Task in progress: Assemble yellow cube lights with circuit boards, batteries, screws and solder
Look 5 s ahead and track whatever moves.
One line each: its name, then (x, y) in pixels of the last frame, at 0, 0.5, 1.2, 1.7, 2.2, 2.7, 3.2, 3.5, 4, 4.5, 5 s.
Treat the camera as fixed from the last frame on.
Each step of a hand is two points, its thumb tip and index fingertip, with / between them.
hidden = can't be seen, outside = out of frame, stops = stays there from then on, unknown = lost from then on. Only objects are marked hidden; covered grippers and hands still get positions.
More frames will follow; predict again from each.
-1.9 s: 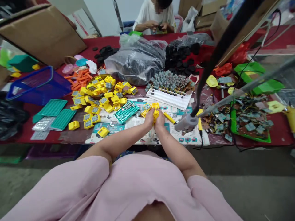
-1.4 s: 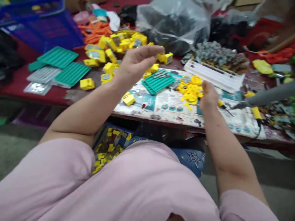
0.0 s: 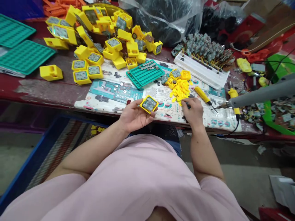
yellow cube light housing: (149, 105) (162, 107) (157, 105) stops
small yellow battery cover: hidden hidden (175, 100) (172, 101) (164, 100) (166, 100) (169, 102) (167, 102) (163, 101) (163, 106) (159, 103)
small grey circuit board: (149, 104) (164, 107) hidden hidden hidden hidden hidden hidden hidden hidden hidden
left hand: (143, 99)/(156, 102) (159, 102)/(165, 105) (158, 111)/(159, 92) (156, 110)/(157, 88) (155, 111)/(157, 88) (161, 111)/(159, 86) (155, 112)/(160, 88) (155, 111)/(160, 90) stops
right hand: (183, 101)/(182, 101) (162, 111)/(162, 100) (178, 99)/(180, 99) (171, 103)/(169, 99) (164, 101)/(165, 101) (167, 101)/(167, 97) (166, 104)/(166, 102) (167, 104)/(166, 101) (162, 100)/(163, 101) (164, 109)/(162, 106) (159, 106)/(159, 106)

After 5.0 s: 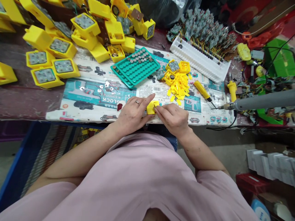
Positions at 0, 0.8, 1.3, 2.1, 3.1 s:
yellow cube light housing: (153, 107) (153, 108) (154, 108) (151, 101) (147, 106)
small grey circuit board: hidden hidden hidden (151, 100) (147, 106)
left hand: (155, 115)/(156, 93) (154, 114)/(156, 94) (152, 113)/(159, 97) (145, 95)/(153, 97) (150, 102)/(151, 98)
right hand: (156, 110)/(157, 109) (156, 116)/(155, 108) (152, 111)/(152, 104) (159, 101)/(155, 92) (217, 115)/(221, 96)

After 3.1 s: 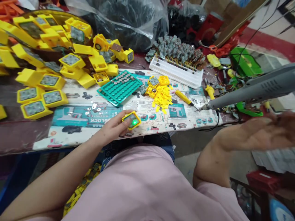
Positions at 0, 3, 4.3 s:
yellow cube light housing: (132, 120) (142, 120) (136, 121)
grey electric screwdriver: (254, 90) (175, 100) (184, 97)
small grey circuit board: (132, 120) (143, 119) (137, 109)
left hand: (133, 117)/(136, 112) (144, 123)/(144, 115) (136, 110)/(137, 104)
right hand: (192, 119)/(193, 103) (154, 92)/(153, 109) (172, 85)/(178, 70)

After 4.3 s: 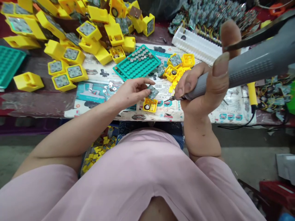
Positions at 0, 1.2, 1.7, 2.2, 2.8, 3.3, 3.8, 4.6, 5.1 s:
small grey circuit board: (153, 92) (155, 95) (156, 96) (156, 96) (154, 95) (144, 96) (143, 95) (142, 93) (135, 96)
left hand: (152, 93)/(153, 86) (150, 93)/(148, 94) (137, 98)/(135, 99) (137, 98)/(135, 101) (154, 92)/(158, 81) (148, 99)/(146, 97) (145, 101)/(144, 96) (140, 97)/(141, 93) (133, 102)/(135, 88)

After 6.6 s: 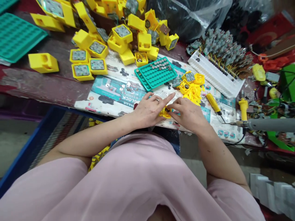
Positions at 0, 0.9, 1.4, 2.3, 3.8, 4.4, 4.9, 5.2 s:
small round speaker: hidden (182, 114) (185, 114) (184, 117) (193, 119) (211, 131) hidden hidden
yellow soldering gun: (243, 108) (243, 108) (243, 108) (243, 108) (245, 114) outside (242, 132) (233, 132)
left hand: (165, 117)/(173, 93) (173, 118)/(177, 104) (174, 110)/(172, 111) (178, 109)/(177, 109) (182, 117)/(186, 111) (238, 170)/(243, 163) (266, 151)/(249, 139) (264, 152)/(240, 134)
right hand: (169, 111)/(167, 108) (175, 117)/(177, 111) (180, 117)/(181, 111) (185, 117)/(176, 117) (241, 116)/(239, 117) (263, 184)/(268, 181) (215, 183)/(225, 182) (213, 160)/(226, 133)

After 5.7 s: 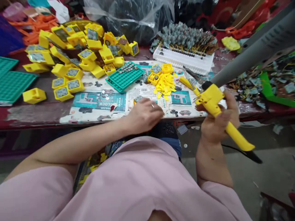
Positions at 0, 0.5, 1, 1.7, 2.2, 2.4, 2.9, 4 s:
yellow soldering gun: (217, 107) (198, 123) (180, 119) (178, 117) (174, 117) (174, 117) (175, 116) (194, 110)
left hand: (164, 117)/(164, 117) (153, 108)/(150, 110) (153, 109)/(150, 113) (152, 109)/(151, 114) unknown
right hand: (223, 113)/(224, 92) (197, 127)/(199, 113) (175, 129)/(182, 123) (174, 128)/(181, 126) (171, 128)/(176, 126) (173, 129)/(178, 127) (173, 127)/(178, 126) (186, 128)/(194, 103)

